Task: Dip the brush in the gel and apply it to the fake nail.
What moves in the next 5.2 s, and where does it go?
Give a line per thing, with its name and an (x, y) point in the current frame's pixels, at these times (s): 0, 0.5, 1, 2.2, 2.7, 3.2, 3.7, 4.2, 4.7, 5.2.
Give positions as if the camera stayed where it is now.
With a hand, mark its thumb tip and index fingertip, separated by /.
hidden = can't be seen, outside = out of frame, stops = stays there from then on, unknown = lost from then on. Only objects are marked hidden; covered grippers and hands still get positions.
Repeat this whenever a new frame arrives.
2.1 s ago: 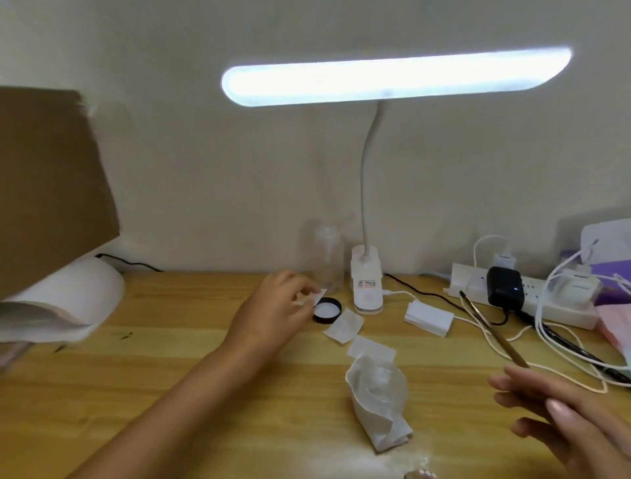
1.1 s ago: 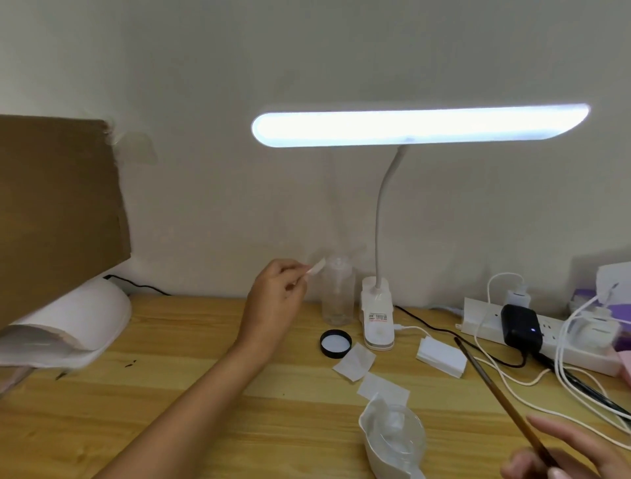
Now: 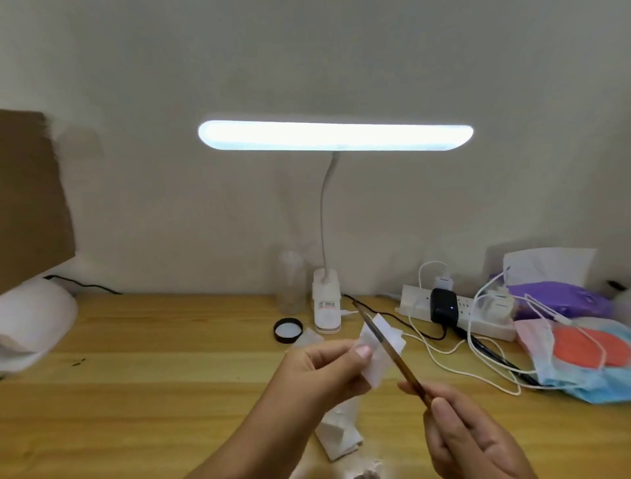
brown-handled nail brush: (406, 371) (395, 387) (393, 379) (384, 376) (339, 350) (264, 317) (257, 309) (298, 309) (501, 368) (475, 412)
small white wipe pad: (380, 350) (385, 357) (412, 381) (413, 417) (434, 417) (355, 338) (326, 334) (301, 331) stops
left hand: (383, 354)/(391, 355) (385, 366)/(392, 373) (426, 396)/(417, 399) (390, 351)/(391, 356) (328, 324)/(341, 328) (252, 307)/(261, 308) (246, 304)/(254, 309) (280, 307)/(291, 309) outside/(364, 465) outside
right hand: (428, 409)/(396, 378) (417, 429)/(389, 400) (414, 426)/(394, 405) (405, 410)/(399, 453) (431, 420)/(421, 420) (349, 318)/(339, 321) (305, 319)/(328, 334) (303, 323)/(300, 280) (517, 372)/(492, 357) (494, 414)/(466, 406)

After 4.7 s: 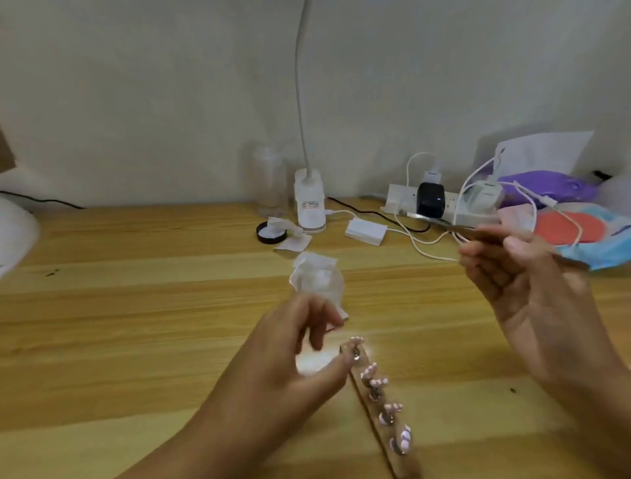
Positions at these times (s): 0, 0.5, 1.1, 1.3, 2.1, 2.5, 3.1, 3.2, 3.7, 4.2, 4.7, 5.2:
brown-handled nail brush: (488, 236) (457, 280) (451, 289) (471, 292) (483, 288) (465, 236) (322, 236) (328, 238) (417, 241) (411, 262) (424, 263) (421, 281)
pink fake nail on metal stand: (378, 385) (378, 385) (378, 385) (388, 385) (374, 389) (263, 266) (286, 266) (285, 268) (266, 279) (328, 309) (325, 308) (346, 319)
left hand: (360, 366)/(349, 326) (376, 388)/(362, 345) (388, 410)/(398, 365) (403, 413)/(409, 356) (392, 393)/(403, 390) (272, 257)/(281, 264) (292, 261)/(302, 263) (289, 261)/(299, 264) (276, 272)/(273, 277) (330, 331)/(337, 322) (327, 326)/(337, 315) (338, 332)/(345, 321)
right hand: (503, 239)/(480, 226) (474, 281)/(449, 275) (476, 269)/(451, 281) (498, 271)/(463, 286) (489, 283)/(468, 283) (448, 209)/(429, 236) (303, 235)/(306, 248) (310, 233)/(315, 246) (421, 236)/(401, 240) (427, 253)/(400, 257) (437, 253)/(412, 257) (430, 276)/(422, 279)

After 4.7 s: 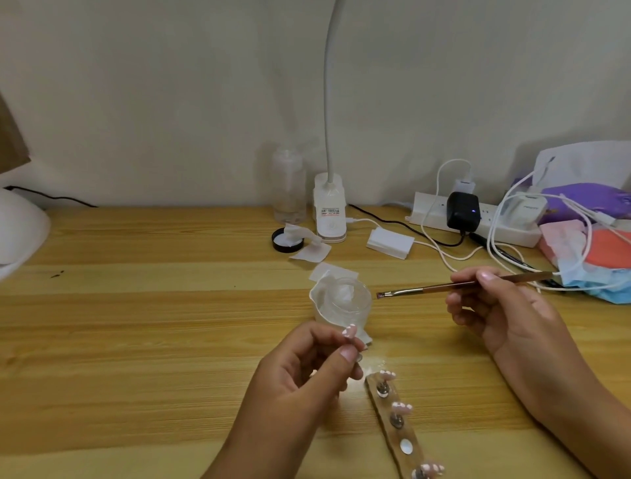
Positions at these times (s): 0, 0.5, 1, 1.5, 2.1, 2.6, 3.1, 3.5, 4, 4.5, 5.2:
brown-handled nail brush: (464, 285) (464, 308) (471, 309) (462, 313) (462, 311) (462, 310) (462, 303) (452, 305) (449, 316) (470, 289) (455, 309)
pink fake nail on metal stand: (349, 334) (374, 348) (373, 343) (369, 349) (372, 355) (368, 343) (375, 362) (377, 362) (379, 370) (389, 350) (378, 350)
left hand: (357, 363)/(367, 347) (367, 366)/(376, 355) (375, 375)/(376, 359) (379, 385)/(377, 371) (373, 377)/(385, 365) (365, 362)/(383, 347) (367, 378)/(377, 365) (369, 379)/(378, 371) (381, 383)/(382, 376) (399, 388)/(388, 363) (379, 377)/(390, 367)
right hand: (481, 275)/(450, 278) (474, 303)/(466, 306) (476, 304)/(469, 310) (471, 311)/(458, 311) (474, 296)/(465, 308) (475, 301)/(463, 306) (497, 290)/(463, 290) (481, 300)/(451, 293) (455, 303)/(448, 303) (489, 275)/(472, 281) (472, 304)/(454, 298)

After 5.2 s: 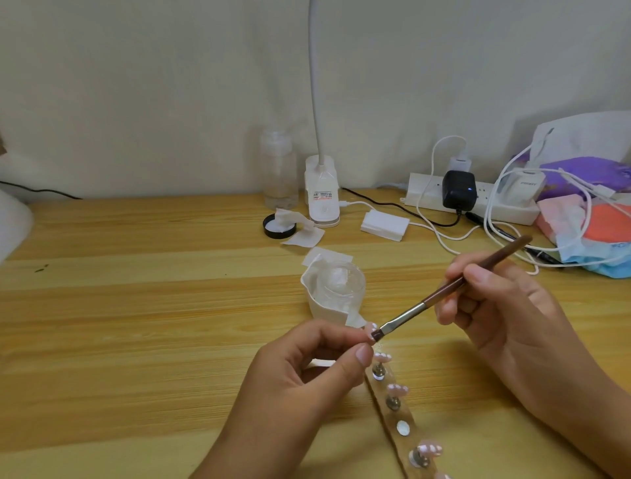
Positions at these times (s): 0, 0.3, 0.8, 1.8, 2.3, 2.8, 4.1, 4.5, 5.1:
brown-handled nail brush: (452, 286) (465, 264) (460, 285) (467, 276) (468, 288) (474, 279) (473, 273) (472, 274) (480, 263)
pink fake nail on metal stand: (372, 332) (374, 335) (381, 348) (387, 361) (384, 352) (381, 345) (410, 421) stops
pink fake nail on metal stand: (427, 450) (427, 450) (427, 450) (427, 450) (427, 450) (427, 450) (427, 450) (405, 403) (369, 329)
left hand: (373, 359)/(384, 349) (376, 364)/(386, 347) (389, 371)/(384, 353) (391, 388)/(387, 372) (392, 379)/(388, 358) (383, 370)/(386, 356) (411, 448)/(397, 429) unknown
right hand: (469, 281)/(450, 276) (471, 262)/(452, 254) (461, 266)/(462, 278) (475, 265)/(474, 262) (479, 273)/(469, 275) (476, 267)/(480, 270) (478, 256)/(479, 262) (477, 258)/(477, 264) (477, 264)/(459, 258)

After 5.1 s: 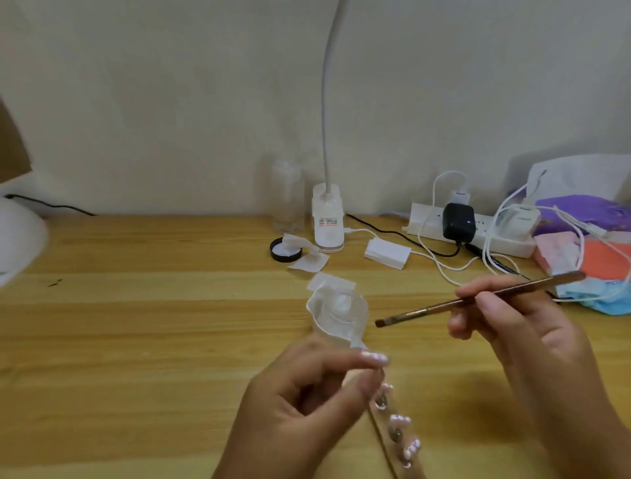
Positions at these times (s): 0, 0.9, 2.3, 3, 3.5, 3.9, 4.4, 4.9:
brown-handled nail brush: (477, 299) (347, 255) (444, 290) (438, 279) (452, 287) (498, 262) (456, 322) (445, 330)
pink fake nail on metal stand: (374, 359) (297, 296) (305, 300) (305, 298) (305, 298) (332, 331) (352, 353) (351, 358)
left hand: (406, 407)/(398, 370) (300, 301)/(315, 308) (305, 311)/(320, 324) (312, 310)/(323, 316) (311, 311)/(324, 316) (332, 348)/(338, 339) (350, 361)/(355, 354) (352, 369)/(356, 366)
right hand: (474, 299)/(458, 293) (330, 264)/(327, 267) (440, 297)/(421, 285) (449, 275)/(422, 274) (446, 280)/(431, 282) (516, 248)/(486, 257) (462, 325)/(439, 320) (462, 340)/(433, 325)

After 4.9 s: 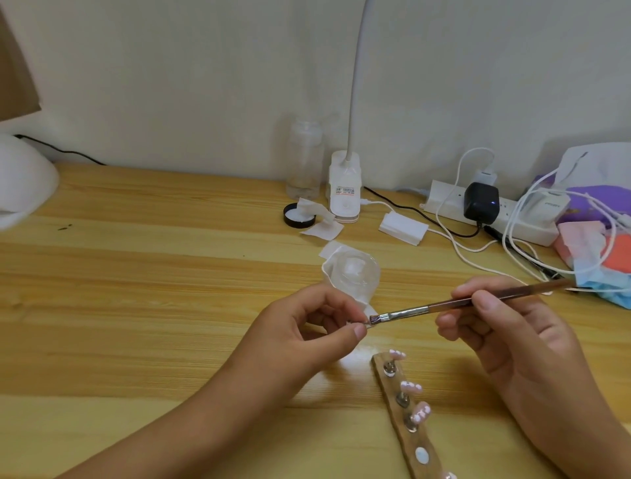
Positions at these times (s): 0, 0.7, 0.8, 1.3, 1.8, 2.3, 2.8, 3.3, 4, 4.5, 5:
brown-handled nail brush: (470, 301) (483, 307) (480, 307) (481, 303) (491, 301) (500, 297) (483, 299) (479, 303) (488, 301) (482, 302) (495, 290)
pink fake nail on metal stand: (369, 321) (370, 327) (371, 328) (372, 323) (372, 319) (369, 316) (375, 324) (376, 331) (375, 328) (374, 326) (396, 367)
left hand: (367, 333)/(373, 330) (371, 337)/(373, 330) (370, 336)/(372, 332) (369, 335)/(371, 330) (369, 332)/(369, 325) (365, 329)/(369, 320) (379, 336)/(373, 334) (371, 342)/(377, 337) (372, 340)/(377, 333) (372, 340)/(373, 335) (413, 376)/(401, 365)
right hand: (491, 311)/(455, 298) (509, 304)/(461, 296) (502, 303)/(457, 294) (500, 301)/(459, 291) (510, 299)/(467, 288) (503, 299)/(468, 282) (506, 309)/(464, 291) (496, 304)/(460, 290) (501, 302)/(471, 291) (495, 299)/(461, 289) (501, 292)/(478, 283)

